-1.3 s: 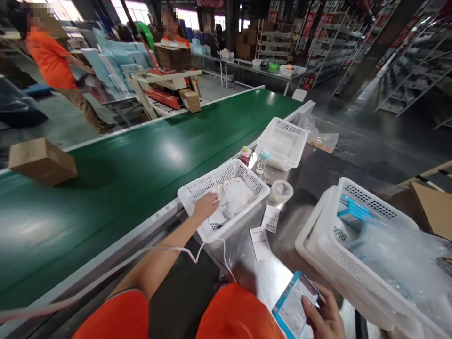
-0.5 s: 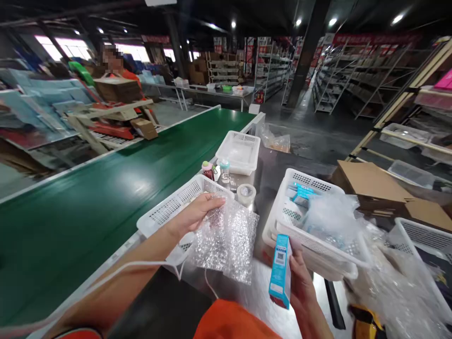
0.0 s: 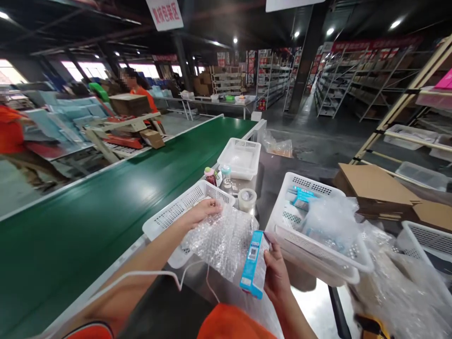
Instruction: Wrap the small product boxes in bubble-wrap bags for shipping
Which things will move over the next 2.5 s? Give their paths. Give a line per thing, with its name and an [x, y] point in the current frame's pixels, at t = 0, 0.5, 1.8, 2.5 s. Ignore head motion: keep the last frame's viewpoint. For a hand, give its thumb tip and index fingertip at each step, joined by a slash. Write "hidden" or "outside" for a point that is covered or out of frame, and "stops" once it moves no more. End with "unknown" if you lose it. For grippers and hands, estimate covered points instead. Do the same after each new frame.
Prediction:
small blue product box: [254, 264] [238, 291] [308, 310] [310, 318]
clear bubble-wrap bag: [220, 238] [256, 244] [269, 282] [255, 272]
left hand: [224, 211]/[221, 208] [240, 256]/[251, 254] [224, 318]/outside [248, 259]/[250, 264]
right hand: [264, 251]/[265, 236] [250, 288]/[236, 288] [312, 303]/[320, 295] [315, 309]/[321, 302]

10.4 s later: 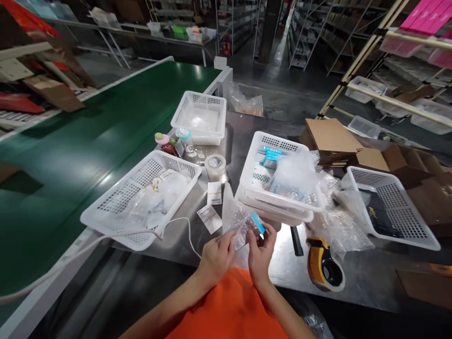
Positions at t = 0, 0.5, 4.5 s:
small blue product box: [249, 229] [242, 235] [229, 252]
clear bubble-wrap bag: [234, 213] [201, 237] [229, 252]
left hand: [230, 242]/[237, 234] [232, 235]/[238, 229] [223, 233]/[222, 237]
right hand: [251, 230]/[260, 224] [243, 244]/[242, 235] [239, 243]/[234, 238]

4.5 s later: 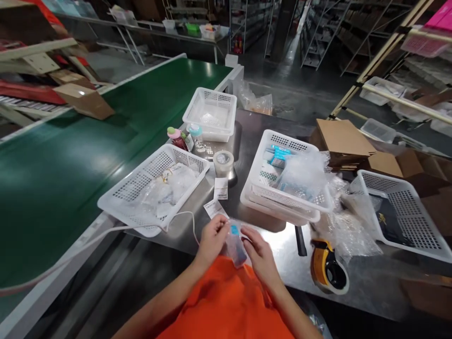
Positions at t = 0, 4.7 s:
small blue product box: [237, 245] [260, 226]
clear bubble-wrap bag: [236, 245] [245, 207]
left hand: [231, 226]/[230, 230] [242, 196]/[234, 198]
right hand: [247, 237]/[241, 232] [267, 216]/[263, 211]

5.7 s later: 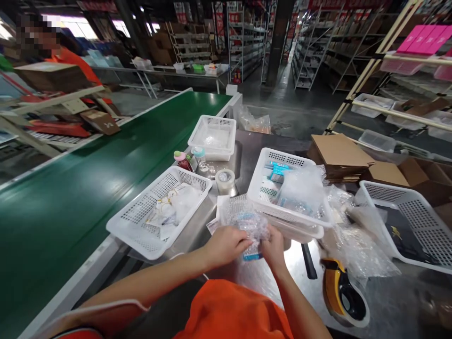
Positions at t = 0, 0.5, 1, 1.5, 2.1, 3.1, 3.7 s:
small blue product box: [250, 235] [246, 229] [259, 226] [246, 225] [242, 216] [257, 213] [261, 214]
clear bubble-wrap bag: [244, 221] [243, 217] [258, 210] [245, 214] [239, 203] [258, 194] [268, 198]
left hand: [249, 240]/[238, 250] [254, 234]/[245, 244] [251, 240]/[244, 245] [239, 245]/[226, 258] [237, 224]/[232, 219] [245, 215]/[243, 196] [255, 221]/[250, 222]
right hand: [258, 229]/[253, 227] [255, 235]/[253, 228] [262, 221]/[261, 222] [250, 220]/[250, 219] [248, 234]/[248, 217] [264, 211]/[263, 209] [271, 212]/[273, 211]

